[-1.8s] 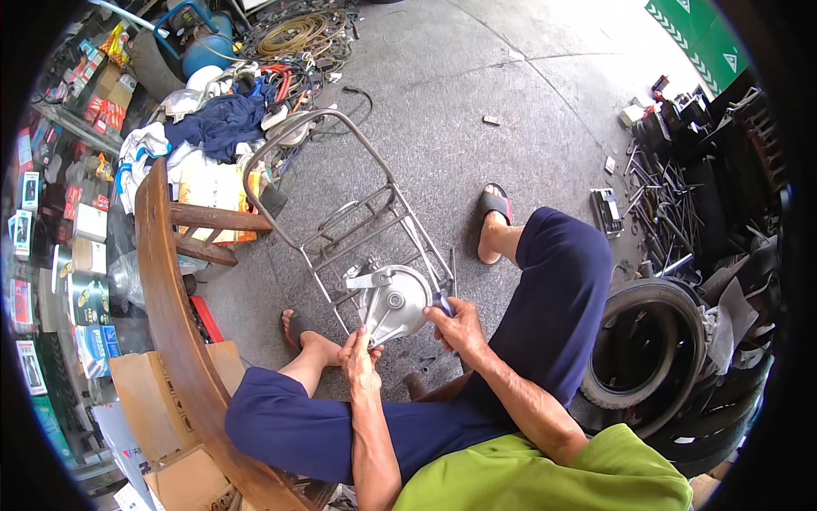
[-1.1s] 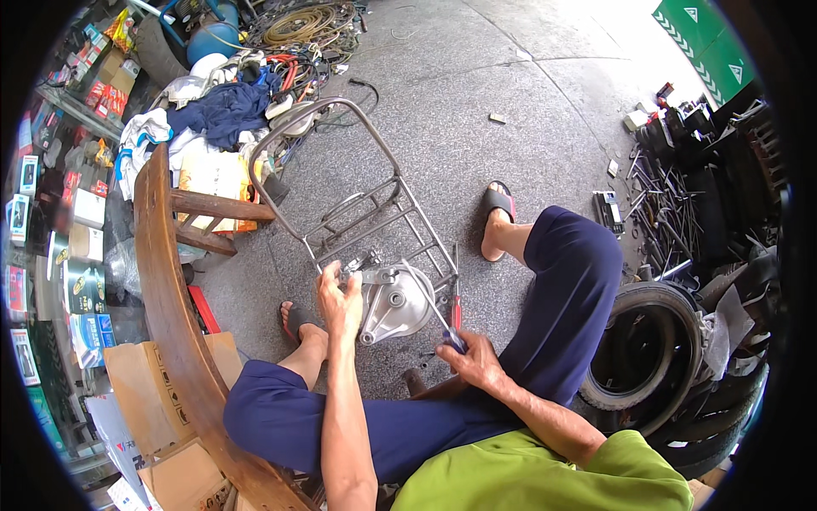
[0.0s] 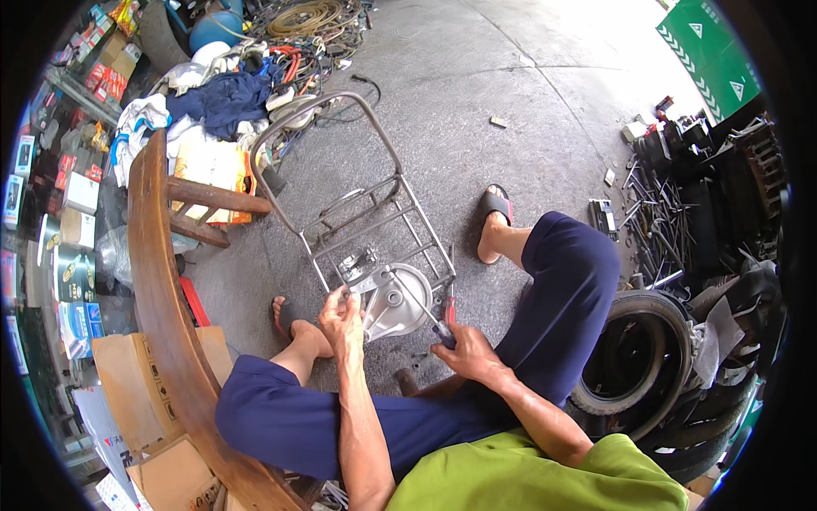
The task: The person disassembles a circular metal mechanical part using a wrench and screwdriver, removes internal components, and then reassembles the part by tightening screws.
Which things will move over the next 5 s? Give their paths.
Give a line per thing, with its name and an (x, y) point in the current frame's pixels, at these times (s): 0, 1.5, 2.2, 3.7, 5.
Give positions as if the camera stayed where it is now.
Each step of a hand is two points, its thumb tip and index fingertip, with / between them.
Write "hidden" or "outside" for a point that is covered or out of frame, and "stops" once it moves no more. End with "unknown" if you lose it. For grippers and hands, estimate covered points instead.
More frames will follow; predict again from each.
silver brake lever arm: (365, 284) (365, 288) (347, 305) (325, 305) (206, 277)
blue-handled screwdriver: (428, 314) (410, 324) (396, 336) (421, 306) (471, 301)
left hand: (354, 293)/(347, 287) (353, 302)/(350, 296) (329, 290)/(346, 304) (313, 303)/(330, 314) (206, 271)/(224, 282)
right hand: (434, 347)/(448, 342) (409, 352)/(429, 349) (409, 370)/(428, 360) (443, 328)/(460, 325) (454, 260)/(457, 267)

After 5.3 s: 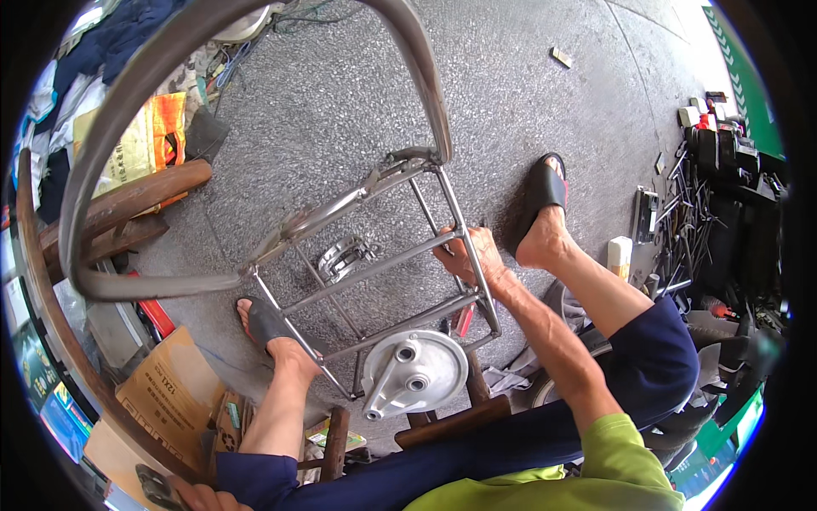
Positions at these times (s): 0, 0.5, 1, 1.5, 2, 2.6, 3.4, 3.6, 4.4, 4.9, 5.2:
silver brake lever arm: (158, 491) (157, 464) (179, 495) outside outside (330, 504) (328, 507) (314, 510) (341, 495) (294, 509) outside
flat dark metal washer: hidden (367, 235) (438, 246) (514, 260) (435, 470) (411, 490) (390, 507) (379, 507) (408, 477) (389, 494) (377, 504)
left hand: (162, 484)/(186, 481) (177, 502)/(204, 490) outside outside outside/(376, 496) (386, 505)/(389, 492) (365, 503)/(369, 509) (360, 508)/(376, 504) (382, 497)/(388, 487) (349, 507)/(347, 501) outside/(342, 507)
right hand: (436, 246)/(447, 246) (383, 252)/(377, 241) (386, 258)/(390, 252) (512, 253)/(505, 245) (461, 474)/(443, 452) (429, 487)/(418, 465) (432, 495)/outside (434, 482)/(427, 474) (430, 475)/(425, 463) (426, 459)/(415, 460) (368, 409)/(364, 401)

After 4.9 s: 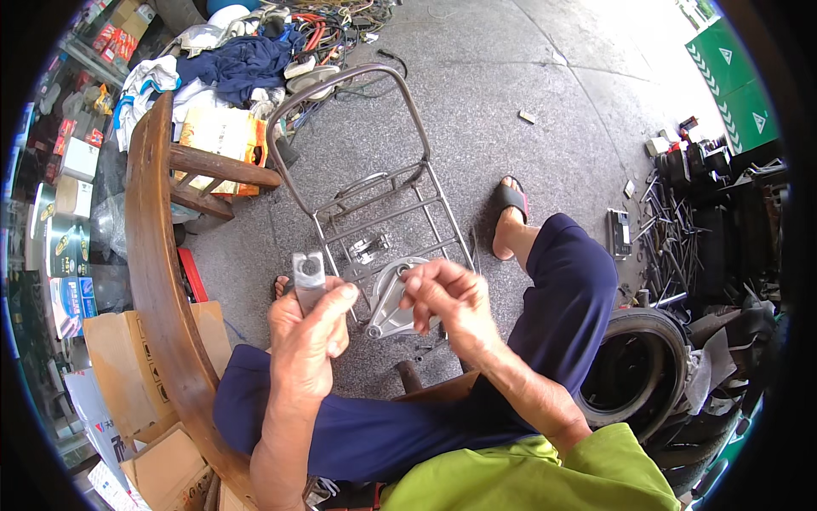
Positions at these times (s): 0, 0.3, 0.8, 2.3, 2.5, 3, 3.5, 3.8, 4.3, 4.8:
silver brake lever arm: (309, 282) (313, 282) (308, 284) (303, 282) (303, 283) (305, 282) (291, 282) (294, 281) (298, 282) (290, 281)
flat dark metal washer: (381, 279) (371, 278) (354, 276) (348, 275) (348, 276) (349, 275) (334, 275) (339, 273) (343, 278) (337, 274)
left hand: (350, 290)/(349, 288) (347, 294)/(344, 289) (342, 293)/(341, 292) (335, 292)/(337, 291) (337, 290)/(339, 289) (337, 292)/(339, 290) (323, 289)/(326, 287) (327, 289)/(330, 287) (329, 288)/(332, 290) (320, 289)/(326, 293)
right hand: (411, 287)/(403, 294) (372, 353)/(369, 355) (383, 321)/(375, 326) (431, 318)/(432, 298) (431, 323)/(434, 299) (410, 345)/(405, 321) (704, 414)/(632, 493) unknown

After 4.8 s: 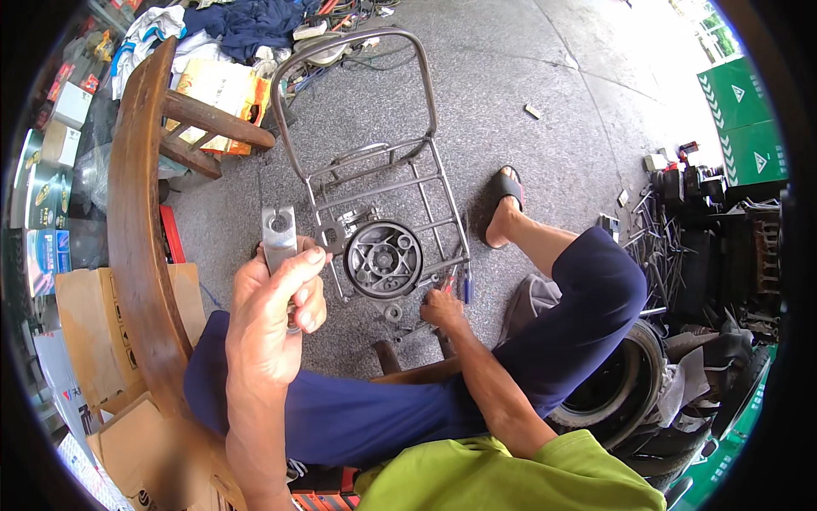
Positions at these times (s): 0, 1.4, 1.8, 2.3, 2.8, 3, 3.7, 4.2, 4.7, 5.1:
silver brake lever arm: (280, 240) (252, 244) (267, 211) (246, 224) (254, 232) (262, 232) (268, 233) (273, 237) (276, 237) (261, 235)
flat dark metal washer: (333, 238) (306, 230) (314, 197) (297, 211) (307, 221) (314, 222) (321, 226) (325, 227) (328, 228) (311, 225)
small metal cam pin: hidden (423, 326) (423, 217) (404, 239) stops
left hand: (313, 252)/(319, 257) (292, 248)/(302, 251) (302, 207)/(308, 215) (282, 223)/(294, 232) (293, 234)/(302, 244) (300, 236)/(307, 248) (309, 240)/(316, 250) (310, 239)/(321, 249) (313, 242)/(321, 251) (299, 239)/(308, 247)
right hand: (427, 306)/(430, 305) (434, 329)/(417, 324) (432, 219)/(428, 217) (422, 244)/(416, 240) (422, 247)/(414, 240) (421, 246)/(415, 241) (424, 240)/(416, 236) (424, 242)/(427, 246) (417, 244)/(423, 248) (425, 215)/(426, 212)

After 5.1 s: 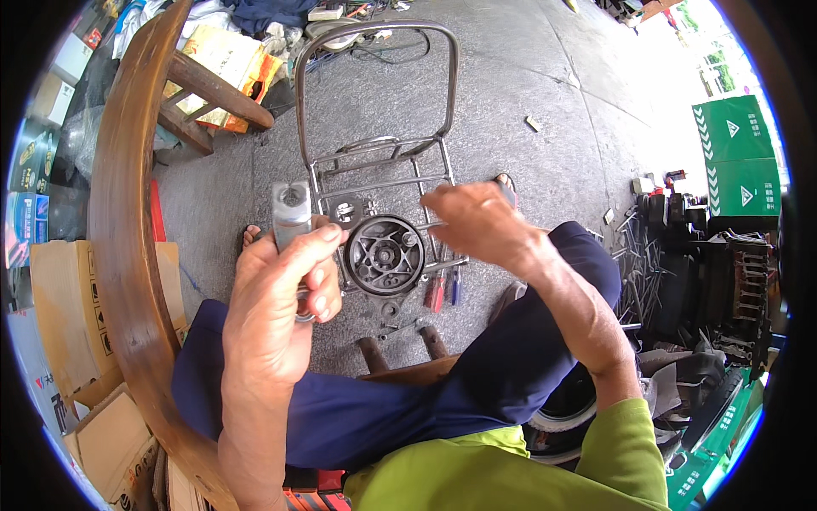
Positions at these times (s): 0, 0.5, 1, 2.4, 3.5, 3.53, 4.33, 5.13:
silver brake lever arm: (292, 217) (302, 209) (86, 236) (123, 294) stops
flat dark metal washer: (345, 212) (334, 206) (119, 195) hidden hidden hidden hidden hidden
pair of curved brake shoes: (360, 210) (360, 210) (360, 210) (360, 210) (351, 210) (351, 211) (313, 221) (399, 221)
left hand: (331, 226)/(337, 236) (316, 216)/(326, 226) (117, 216)/(123, 224) (142, 363)/(146, 360) (336, 221)/(332, 216) (336, 221)/(333, 217) (317, 250)/(298, 247) (387, 285)/(352, 247)
right hand: (439, 215)/(440, 211) (496, 236)/(503, 220) (496, 235)/(506, 221) (494, 243)/(504, 237) (529, 271)/(524, 242) (529, 271)/(524, 243) (532, 264)/(535, 257) (510, 218)/(482, 160)

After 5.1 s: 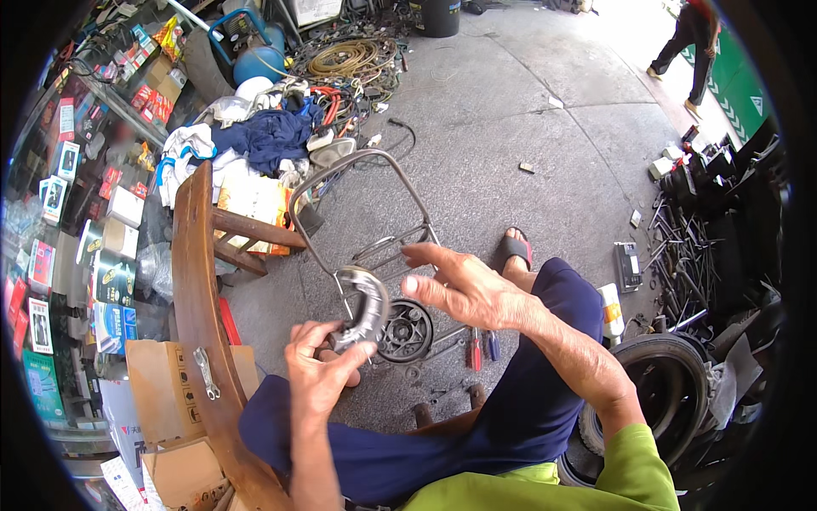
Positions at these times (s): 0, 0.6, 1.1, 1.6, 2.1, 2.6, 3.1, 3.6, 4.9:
pair of curved brake shoes: (364, 307) (375, 293) (375, 317) (390, 322) (395, 320) (397, 321) (386, 303) (386, 318) (396, 305)
left hand: (370, 350)/(345, 330) (355, 295)/(359, 283) (363, 310)/(365, 297) (370, 322)/(368, 305) (371, 321)/(370, 308) (374, 323)/(371, 293) (364, 332)/(349, 309) (338, 294)/(364, 309) (334, 293)/(369, 310)
right hand: (409, 288)/(410, 247) (387, 274)/(375, 269) (379, 294)/(379, 277) (384, 303)/(391, 293) (392, 293)/(402, 271) (393, 288)/(401, 269) (403, 300)/(403, 273) (411, 307)/(392, 275) (407, 319)/(396, 290)

